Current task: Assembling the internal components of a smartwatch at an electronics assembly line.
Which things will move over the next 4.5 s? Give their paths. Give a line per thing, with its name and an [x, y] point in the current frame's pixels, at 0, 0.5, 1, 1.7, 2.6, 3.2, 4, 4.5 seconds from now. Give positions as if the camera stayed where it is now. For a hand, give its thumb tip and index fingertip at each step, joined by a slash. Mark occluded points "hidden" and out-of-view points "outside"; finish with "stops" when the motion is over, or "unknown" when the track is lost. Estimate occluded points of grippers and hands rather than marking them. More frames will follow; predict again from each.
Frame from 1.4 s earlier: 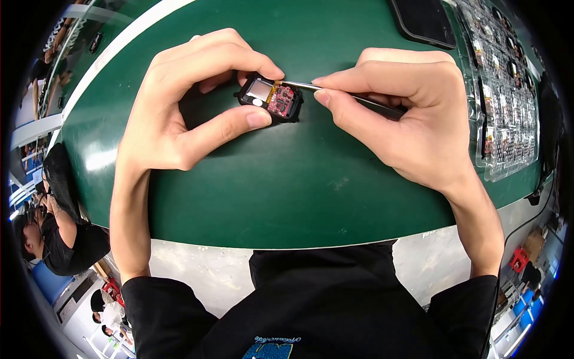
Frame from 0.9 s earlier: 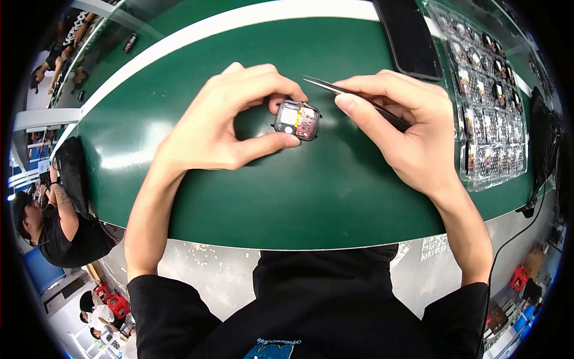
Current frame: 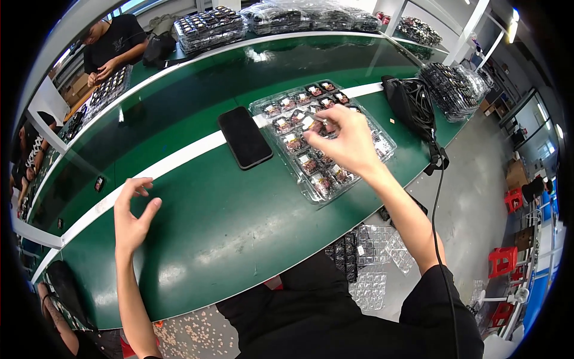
metal tweezers: [328, 127] [292, 146] [289, 136] [234, 180] [230, 208] [229, 208] hidden hidden
open smartwatch case with red circuit board: [100, 183] [100, 182] [101, 180] [193, 216] [201, 220] [198, 218] [198, 221] [199, 222]
left hand: [155, 203]/[149, 181] [107, 173]/[92, 165] [107, 173]/[100, 168] [205, 231]/[201, 192] [207, 240]/[201, 209] [206, 239]/[198, 206] [204, 243]/[198, 211] [203, 241]/[198, 214]
right hand: [311, 137]/[317, 123] [285, 164]/[294, 131] [288, 148]/[291, 127] [232, 183]/[229, 179] [228, 210]/[223, 207] [226, 209]/[218, 205] unknown

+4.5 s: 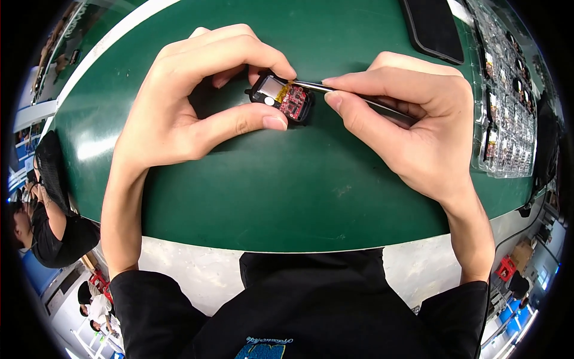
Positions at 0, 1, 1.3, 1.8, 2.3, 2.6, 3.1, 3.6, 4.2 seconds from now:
metal tweezers: hidden [354, 106] [360, 98] [333, 89] [402, 78] [538, 119] [533, 133] outside [456, 15]
open smartwatch case with red circuit board: [282, 98] [280, 99] [282, 97] [300, 99] [374, 85] [530, 104] [528, 135] hidden hidden
open smartwatch case with red circuit board: [74, 57] [74, 57] [74, 57] [74, 57] [74, 57] [95, 38] [149, 1] [253, 24] [257, 17]
left hand: [269, 133]/[279, 76] [271, 134]/[280, 77] [270, 131]/[287, 71] [274, 129]/[307, 57] [168, 25]/[168, 4] [108, 28]/[101, 22] [148, 14]/outside [260, 57]/[276, 8] [266, 58]/[275, 3]

